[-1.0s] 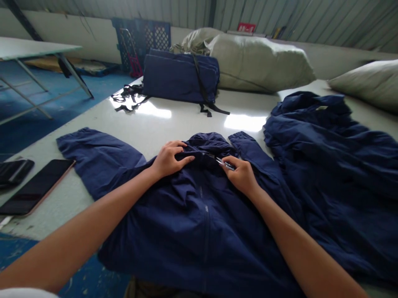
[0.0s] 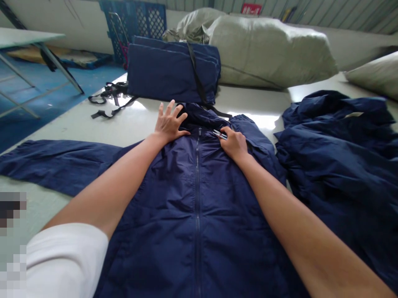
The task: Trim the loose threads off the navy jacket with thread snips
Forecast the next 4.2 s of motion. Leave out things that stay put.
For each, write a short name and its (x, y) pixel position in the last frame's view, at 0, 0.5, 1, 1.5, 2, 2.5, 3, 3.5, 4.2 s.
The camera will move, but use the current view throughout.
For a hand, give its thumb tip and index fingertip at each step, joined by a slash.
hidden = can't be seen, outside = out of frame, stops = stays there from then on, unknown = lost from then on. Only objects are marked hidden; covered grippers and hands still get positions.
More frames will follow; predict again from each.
navy hooded jacket: (198, 203) (197, 231) (189, 252) (189, 252) (190, 239) (181, 284) outside (181, 277) (190, 245)
metal thread snips: (221, 135) (224, 169) (235, 230) (267, 177) (262, 158) (292, 166) (296, 236) (245, 274) outside
left hand: (189, 133)/(190, 118) (198, 175)/(198, 169) (184, 236)/(190, 207) (180, 248)/(188, 218) (181, 252)/(188, 219) (181, 253)/(186, 219) (179, 219)/(175, 191) (186, 222)/(188, 210) (211, 176)/(213, 196)
right hand: (217, 136)/(221, 131) (220, 175)/(223, 167) (229, 231)/(228, 215) (262, 185)/(270, 176) (261, 162)/(267, 154) (281, 158)/(278, 158) (268, 216)/(267, 212) (225, 250)/(223, 258) (203, 297)/outside

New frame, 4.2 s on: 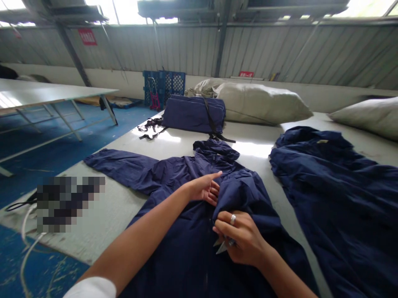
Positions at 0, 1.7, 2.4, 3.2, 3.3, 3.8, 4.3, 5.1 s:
navy hooded jacket: (208, 217) (208, 224) (205, 228) (201, 225) (200, 226) (199, 229) stops
metal thread snips: (225, 243) (243, 208) (234, 225) (244, 217) (244, 215) (251, 211) (254, 208) (256, 209)
right hand: (220, 229)/(216, 234) (239, 202)/(242, 189) (230, 219)/(220, 205) (241, 208)/(236, 200) (242, 208)/(237, 199) (243, 207)/(241, 199) (244, 207)/(242, 201) (245, 205)/(243, 201)

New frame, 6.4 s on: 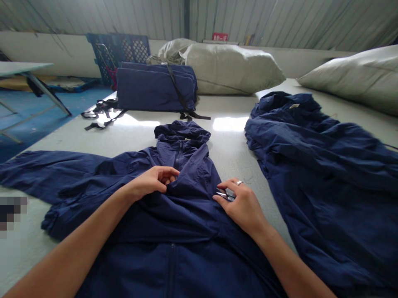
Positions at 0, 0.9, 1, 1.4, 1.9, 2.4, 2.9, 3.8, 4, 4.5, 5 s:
navy hooded jacket: (174, 227) (179, 213) (180, 213) (180, 213) (185, 211) (186, 206) (185, 205) (179, 216) (183, 214) (179, 221) (182, 217)
metal thread snips: (225, 195) (255, 191) (244, 194) (227, 185) (228, 162) (223, 163) (192, 185) (215, 166) (243, 157) (235, 165) (218, 181)
left hand: (165, 192)/(181, 177) (239, 141)/(236, 141) (237, 145)/(235, 144) (126, 167)/(124, 170) (92, 190)/(76, 204) (91, 180)/(85, 176) (66, 176)/(60, 173) (131, 166)/(127, 159) (190, 217)/(183, 198) (218, 229)/(209, 194) (201, 200)/(209, 182)
right hand: (216, 195)/(216, 188) (243, 179)/(239, 179) (237, 182)/(230, 178) (234, 185)/(228, 187) (226, 166)/(231, 161) (223, 164)/(225, 158) (192, 182)/(191, 181) (203, 165)/(206, 161) (222, 157)/(224, 158) (213, 155)/(220, 168) (210, 190)/(216, 179)

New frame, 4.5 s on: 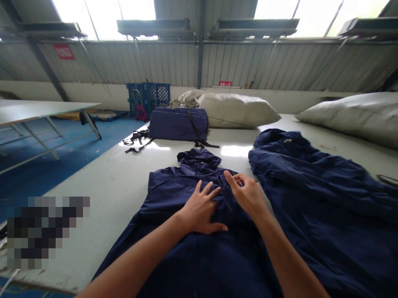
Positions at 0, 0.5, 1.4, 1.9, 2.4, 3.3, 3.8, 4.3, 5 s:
navy hooded jacket: (196, 232) (197, 230) (197, 232) (197, 232) (197, 232) (197, 219) (238, 188) (317, 181) (295, 199)
metal thread snips: (239, 182) (228, 195) (210, 203) (163, 206) (120, 216) hidden hidden hidden hidden
left hand: (229, 232)/(220, 207) (215, 211)/(220, 197) (210, 203)/(207, 201) (154, 209)/(151, 209) (115, 220)/(112, 217) (177, 192)/(173, 186) unknown
right hand: (224, 174)/(229, 185) (222, 202)/(226, 194) (210, 208)/(203, 204) (214, 220)/(210, 218) (237, 211)/(239, 214) (238, 198)/(239, 195) (294, 194)/(275, 174) (397, 122)/(395, 116) (387, 210)/outside

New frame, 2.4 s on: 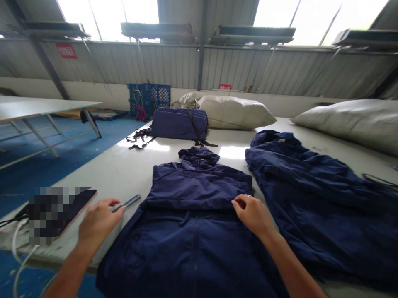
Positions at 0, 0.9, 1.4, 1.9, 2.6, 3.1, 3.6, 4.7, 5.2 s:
navy hooded jacket: (197, 222) (196, 210) (234, 178) (303, 173) (287, 192) (298, 202) (314, 205) (278, 181) (281, 176)
left hand: (123, 206)/(120, 203) (180, 182)/(175, 178) unknown
right hand: (233, 200)/(234, 203) (234, 190)/(235, 188) (280, 180)/(265, 164) (365, 122)/(364, 117) (364, 201)/(376, 202) (395, 215)/outside outside (286, 146)/(287, 147) (307, 128)/(312, 126)

